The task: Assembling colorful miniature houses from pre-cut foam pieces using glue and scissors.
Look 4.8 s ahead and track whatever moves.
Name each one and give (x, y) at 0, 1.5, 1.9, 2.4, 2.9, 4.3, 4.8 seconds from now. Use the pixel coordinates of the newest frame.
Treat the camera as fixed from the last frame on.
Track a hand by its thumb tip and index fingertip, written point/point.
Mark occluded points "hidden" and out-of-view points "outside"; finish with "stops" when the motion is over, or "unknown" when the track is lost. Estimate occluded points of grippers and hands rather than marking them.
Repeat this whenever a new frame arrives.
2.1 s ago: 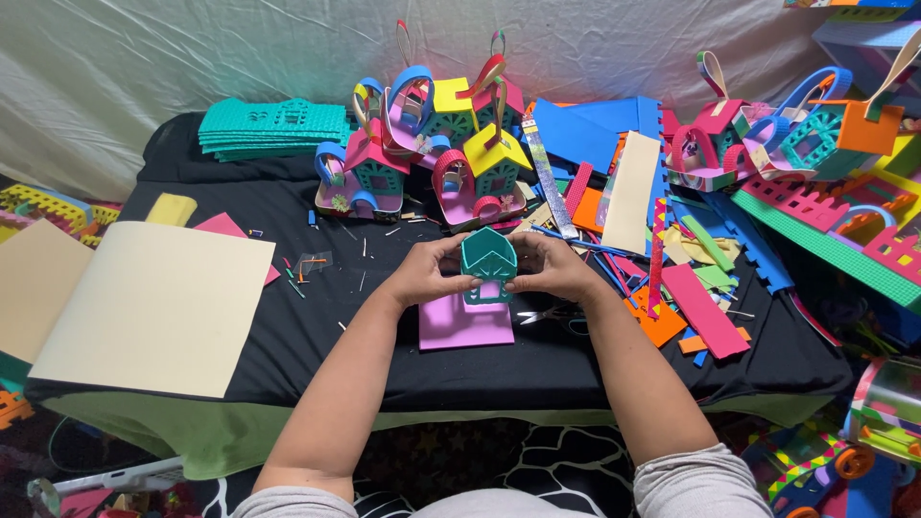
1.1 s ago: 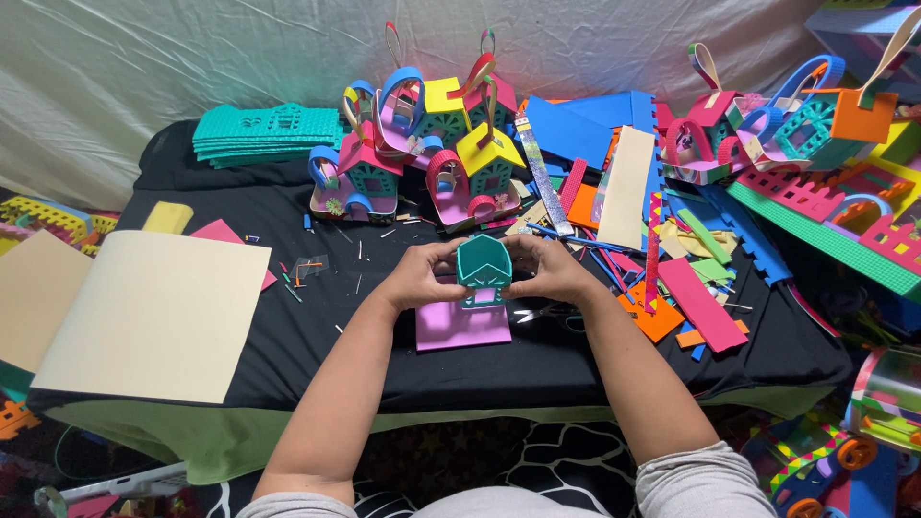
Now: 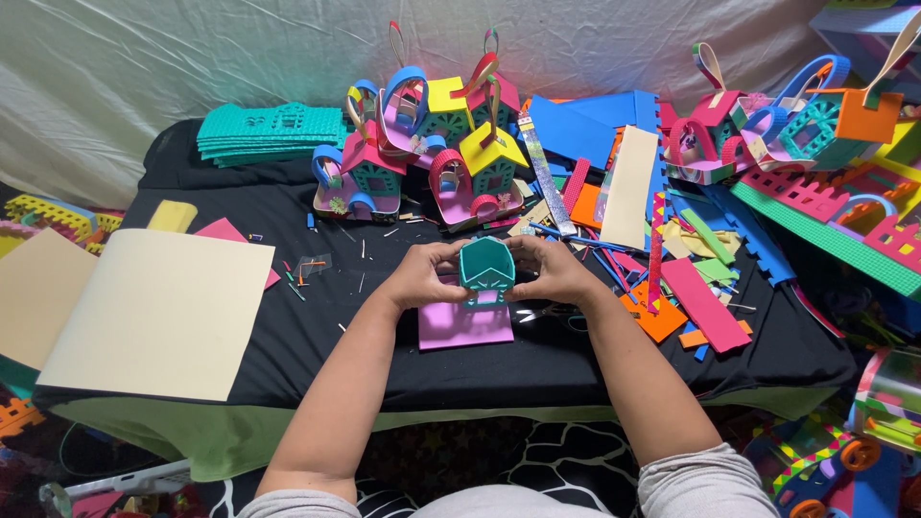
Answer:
teal foam house on pink base: (481, 292) (482, 294) (481, 294) (481, 294) (482, 275) (480, 276) (461, 257)
left hand: (477, 299)/(476, 240) (480, 312)/(477, 252) (477, 311)/(476, 255) (474, 310)/(475, 262) (469, 285)/(475, 233) (476, 295)/(471, 220) (467, 279)/(455, 246)
right hand: (501, 305)/(497, 250) (507, 295)/(501, 236) (504, 295)/(498, 241) (501, 300)/(498, 241) (501, 286)/(501, 231) (491, 304)/(491, 238) (503, 272)/(495, 224)

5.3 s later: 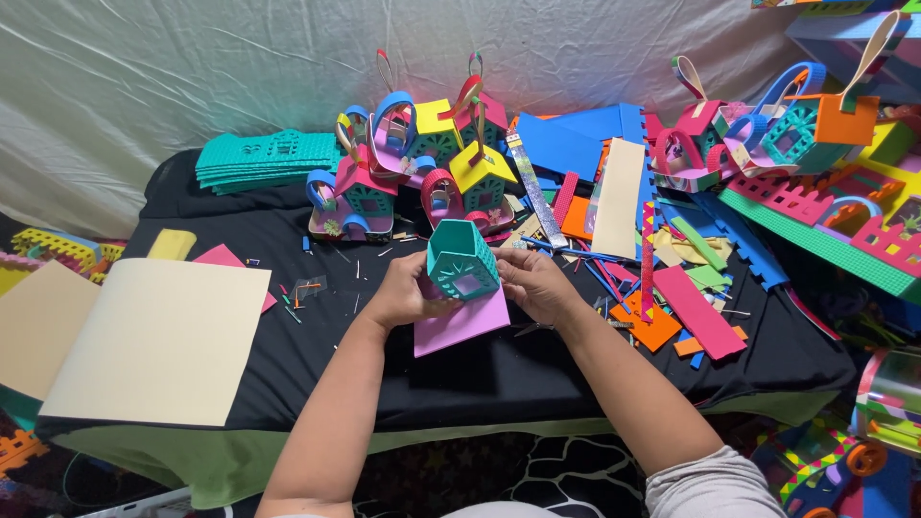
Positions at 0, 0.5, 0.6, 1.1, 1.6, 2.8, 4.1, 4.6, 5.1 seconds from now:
teal foam house on pink base: (462, 282) (458, 279) (457, 273) (454, 296) (459, 299) (459, 302) (467, 297) stops
orange foam roof panel: (577, 217) (577, 217) (577, 217) (577, 217) (577, 217) (577, 217) (572, 199) (528, 206) (503, 211)
long cream foam strip: (619, 199) (619, 199) (619, 199) (619, 199) (619, 199) (619, 199) (630, 171) (608, 196) (608, 196)
left hand: (466, 306)/(455, 276) (464, 303)/(455, 267) (460, 297)/(446, 243) (434, 285)/(443, 262) (423, 270)/(426, 244) (455, 327)/(452, 249) (468, 319)/(464, 252) (441, 281)/(436, 239) (443, 266)/(441, 245)
right hand: (494, 264)/(484, 248) (496, 258)/(481, 245) (504, 251)/(486, 239) (472, 302)/(473, 270) (500, 292)/(503, 251) (487, 312)/(484, 250) (588, 190)/(596, 190) (553, 210)/(556, 193) (523, 223)/(527, 200)

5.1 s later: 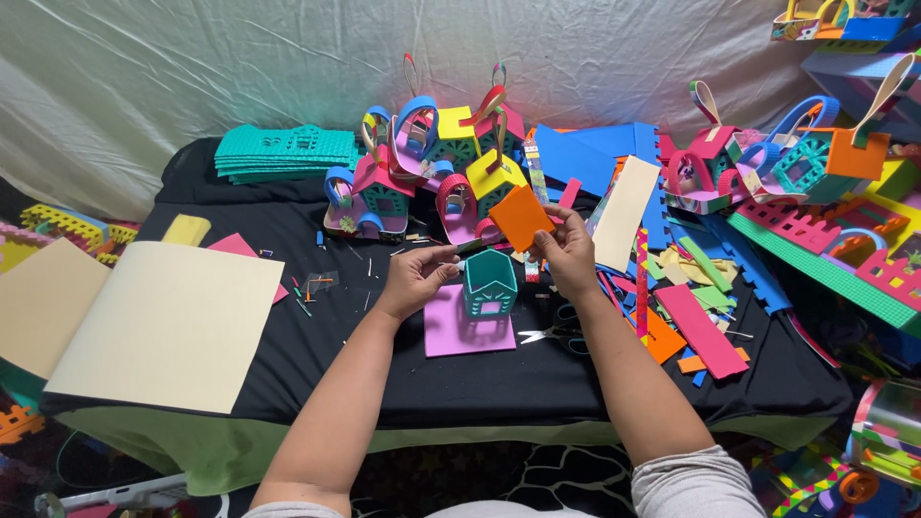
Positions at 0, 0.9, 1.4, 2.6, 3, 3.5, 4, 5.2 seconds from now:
orange foam roof panel: (521, 217) (488, 216) (486, 222) (516, 255) (512, 263) stops
orange foam roof panel: hidden (481, 208) (478, 212) (466, 259) (469, 266) (475, 266) stops
left hand: (457, 266)/(456, 246) (473, 228)/(484, 220) (466, 231)/(474, 222) (461, 256)/(466, 241) (464, 266)/(471, 248) (474, 268)/(481, 247) stops
right hand: (538, 230)/(543, 208) (487, 229)/(511, 211) (489, 232)/(504, 224) (530, 266)/(523, 235) (528, 279)/(515, 246) (523, 283)/(512, 252) (508, 298)/(502, 238) (507, 295)/(501, 233)

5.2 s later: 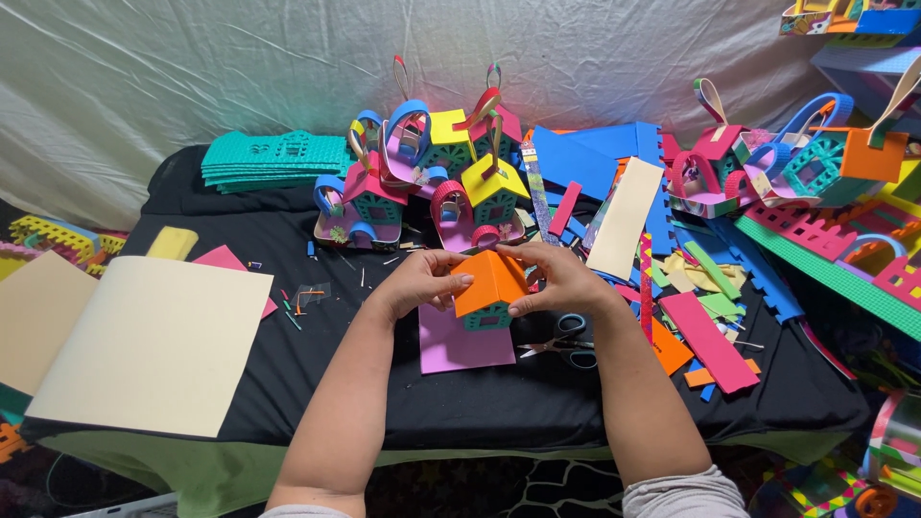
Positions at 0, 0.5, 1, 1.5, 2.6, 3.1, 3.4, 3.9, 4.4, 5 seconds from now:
orange foam roof panel: (508, 278) (509, 277) (509, 277) (509, 277) (515, 228) (516, 238) (500, 231) (436, 231) stops
orange foam roof panel: (475, 282) (472, 283) (472, 283) (473, 283) (471, 286) (395, 293) stops
left hand: (473, 282)/(473, 262) (474, 282)/(472, 262) (473, 281)/(474, 263) (473, 279)/(474, 260) (472, 265)/(466, 240) (416, 259)/(418, 251) (488, 275)/(482, 255) (439, 240)/(438, 222) (437, 239)/(431, 221) (448, 239)/(437, 221)
right hand: (505, 311)/(498, 245) (501, 312)/(495, 245) (500, 311)/(495, 245) (503, 315)/(494, 244) (532, 234)/(537, 222) (537, 234)/(535, 213) (510, 244)/(515, 223) (581, 248)/(582, 248) (593, 289)/(598, 284) (560, 357)/(555, 335)

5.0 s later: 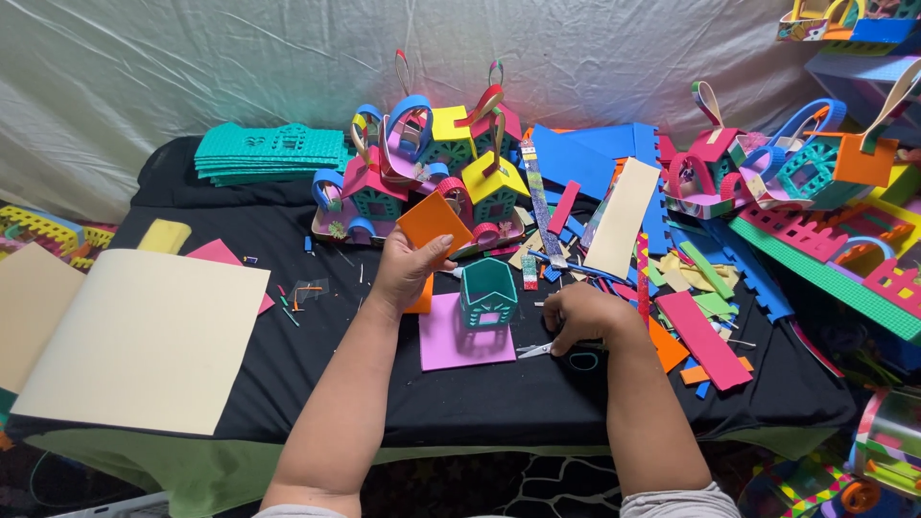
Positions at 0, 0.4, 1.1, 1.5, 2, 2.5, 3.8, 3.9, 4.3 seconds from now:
orange foam roof panel: (433, 226) (432, 227) (436, 222) (445, 225) (457, 231) stops
black and teal scissors: (561, 347) (545, 294) (552, 279) (508, 285) (499, 293) stops
left hand: (450, 236)/(438, 218) (450, 236)/(445, 219) (456, 241)/(439, 221) (466, 246)/(457, 223) (480, 255)/(470, 232) (484, 258)/(475, 236) stops
right hand: (559, 354)/(553, 333) (536, 289)/(535, 278) (560, 295)/(552, 269) (494, 296)/(503, 262) (482, 306)/(492, 275) stops

